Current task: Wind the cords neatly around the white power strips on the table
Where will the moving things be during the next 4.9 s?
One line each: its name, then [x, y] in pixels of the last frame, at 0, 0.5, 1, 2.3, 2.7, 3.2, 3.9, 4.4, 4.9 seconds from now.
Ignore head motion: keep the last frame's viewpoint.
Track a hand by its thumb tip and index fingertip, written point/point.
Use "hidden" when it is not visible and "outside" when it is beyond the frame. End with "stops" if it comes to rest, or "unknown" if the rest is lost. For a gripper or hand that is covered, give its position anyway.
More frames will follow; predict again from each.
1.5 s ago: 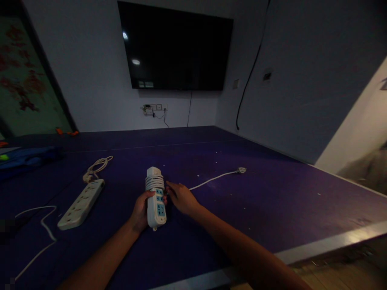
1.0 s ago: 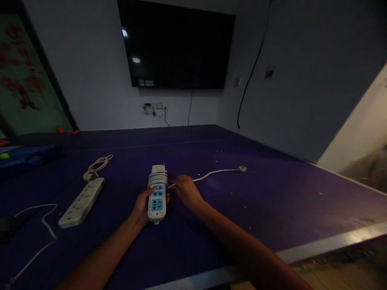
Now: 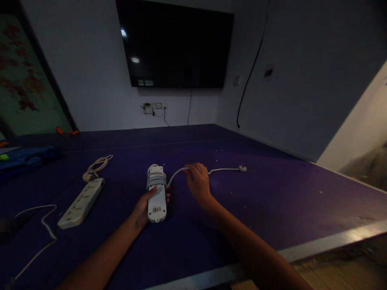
left hand: [160, 188]/[167, 188] [165, 194]/[168, 187] [164, 192]/[167, 187] [164, 191]/[165, 188] [161, 188]/[164, 187] [159, 188]/[165, 186] [156, 189]/[164, 187] [158, 191]/[161, 189] [159, 190]/[167, 191]
right hand: [185, 170]/[183, 168] [193, 167]/[191, 168] [191, 170]/[192, 177] [172, 187]/[170, 184] [175, 183]/[173, 179] [190, 165]/[190, 163] [192, 168]/[193, 165] [174, 187]/[166, 180] [172, 188]/[170, 186]

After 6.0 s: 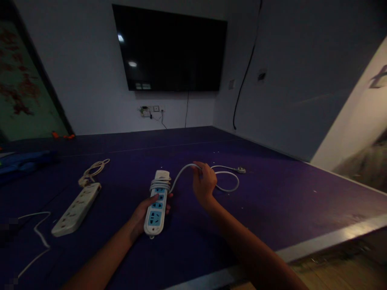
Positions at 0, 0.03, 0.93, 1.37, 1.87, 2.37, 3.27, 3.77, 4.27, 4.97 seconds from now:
left hand: [162, 194]/[169, 195] [162, 195]/[170, 195] [157, 193]/[161, 191] [159, 195]/[162, 193] [160, 196]/[162, 194] [159, 193]/[162, 194] [152, 189]/[166, 191] [164, 199]/[167, 193] [154, 194]/[167, 190] [162, 212]/[172, 193]
right hand: [194, 167]/[193, 165] [195, 166]/[194, 164] [202, 175]/[199, 165] [175, 187]/[165, 177] [169, 190]/[167, 183] [168, 189]/[168, 188] [175, 181]/[174, 179] [187, 171]/[186, 170] [196, 163]/[196, 165] [214, 155]/[214, 158]

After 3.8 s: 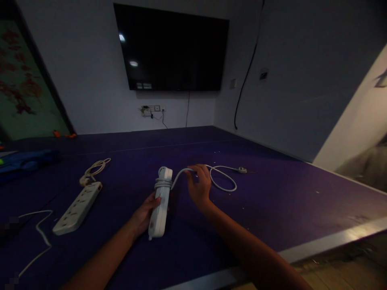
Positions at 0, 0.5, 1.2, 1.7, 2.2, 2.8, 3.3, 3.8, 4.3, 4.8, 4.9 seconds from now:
white power strip with blue sockets and white cord: [160, 201] [154, 199] [165, 199] [159, 196] [155, 195] [154, 196] [151, 196] [158, 197] [150, 198] stops
left hand: [165, 199]/[167, 193] [154, 194]/[167, 190] [162, 212]/[173, 192] [157, 204]/[166, 186] [156, 201]/[162, 184] [152, 199]/[163, 185] [146, 187]/[162, 189] [159, 195]/[164, 192] [150, 189]/[156, 192] [149, 192]/[157, 188] [152, 193]/[161, 190]
right hand: [188, 171]/[187, 170] [197, 163]/[197, 164] [215, 155]/[215, 157] [207, 164]/[207, 160] [176, 192]/[169, 184] [176, 190]/[176, 189] [180, 176]/[182, 180] [189, 168]/[190, 177] [191, 167]/[194, 174] [197, 169]/[199, 171] [202, 167]/[201, 166]

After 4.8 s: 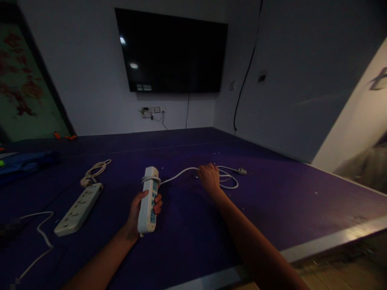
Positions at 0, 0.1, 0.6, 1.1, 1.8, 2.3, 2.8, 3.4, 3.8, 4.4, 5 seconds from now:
white power strip with blue sockets and white cord: [149, 201] [151, 202] [153, 202] [153, 203] [152, 204] [155, 199] [162, 201] [155, 202] [156, 202] [158, 204] [151, 201]
left hand: [150, 193]/[158, 189] [153, 194]/[161, 191] [155, 195]/[161, 199] [153, 192]/[164, 197] [152, 191]/[166, 190] [154, 192]/[166, 191] [161, 197]/[169, 196] [156, 197]/[170, 199] [156, 196]/[171, 199] [158, 195]/[172, 199] [149, 188]/[163, 191]
right hand: [197, 171]/[199, 173] [203, 168]/[201, 167] [186, 183]/[178, 169] [173, 185]/[173, 187] [176, 182]/[176, 183] [187, 170]/[187, 172] [197, 165]/[194, 167] [201, 163]/[199, 165] [198, 175]/[194, 164] [172, 189]/[171, 190] [176, 181]/[176, 182]

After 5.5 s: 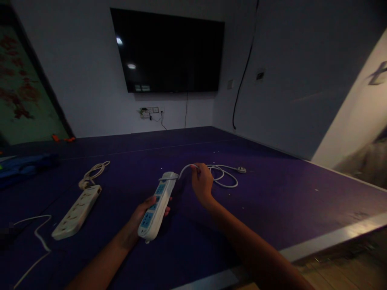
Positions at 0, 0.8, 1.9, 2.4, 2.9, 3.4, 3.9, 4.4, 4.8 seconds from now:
white power strip with blue sockets and white cord: [158, 205] [155, 204] [157, 205] [165, 222] [158, 205] [156, 201] [156, 203] [151, 200] [145, 197]
left hand: [159, 196]/[167, 195] [159, 199]/[164, 191] [162, 200]/[165, 193] [164, 226]/[176, 214] [164, 200]/[166, 194] [162, 195]/[162, 191] [162, 195]/[163, 191] [156, 190]/[158, 191] [155, 194]/[151, 188]
right hand: [193, 166]/[191, 169] [170, 199]/[166, 197] [230, 159]/[228, 156] [247, 164]/[240, 161] [226, 159]/[224, 159] [214, 163]/[214, 166] [220, 162]/[219, 166] [212, 159]/[211, 163] [211, 156]/[210, 158]

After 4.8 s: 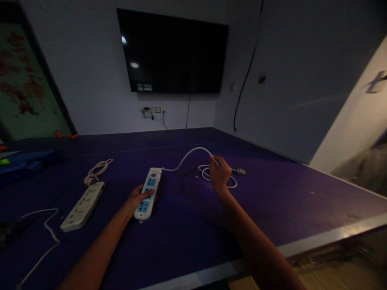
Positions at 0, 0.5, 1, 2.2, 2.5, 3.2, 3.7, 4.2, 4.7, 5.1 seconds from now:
white power strip with blue sockets and white cord: [148, 194] [146, 197] [148, 203] [148, 195] [145, 198] stops
left hand: [157, 191]/[153, 186] [155, 198]/[153, 185] [153, 203]/[155, 191] [177, 165]/[162, 139] [182, 145]/[179, 139] [132, 119]/[140, 129] [133, 120]/[138, 126] [181, 136]/[173, 138] [190, 145]/[189, 146] [148, 130]/[155, 135]
right hand: [211, 157]/[211, 159] [210, 159]/[209, 160] [210, 159]/[210, 160] [181, 155]/[176, 150] [183, 148]/[172, 133] [196, 161]/[196, 155] [193, 152]/[196, 159] [183, 131]/[183, 128] [184, 123]/[183, 114] [180, 161]/[176, 149]

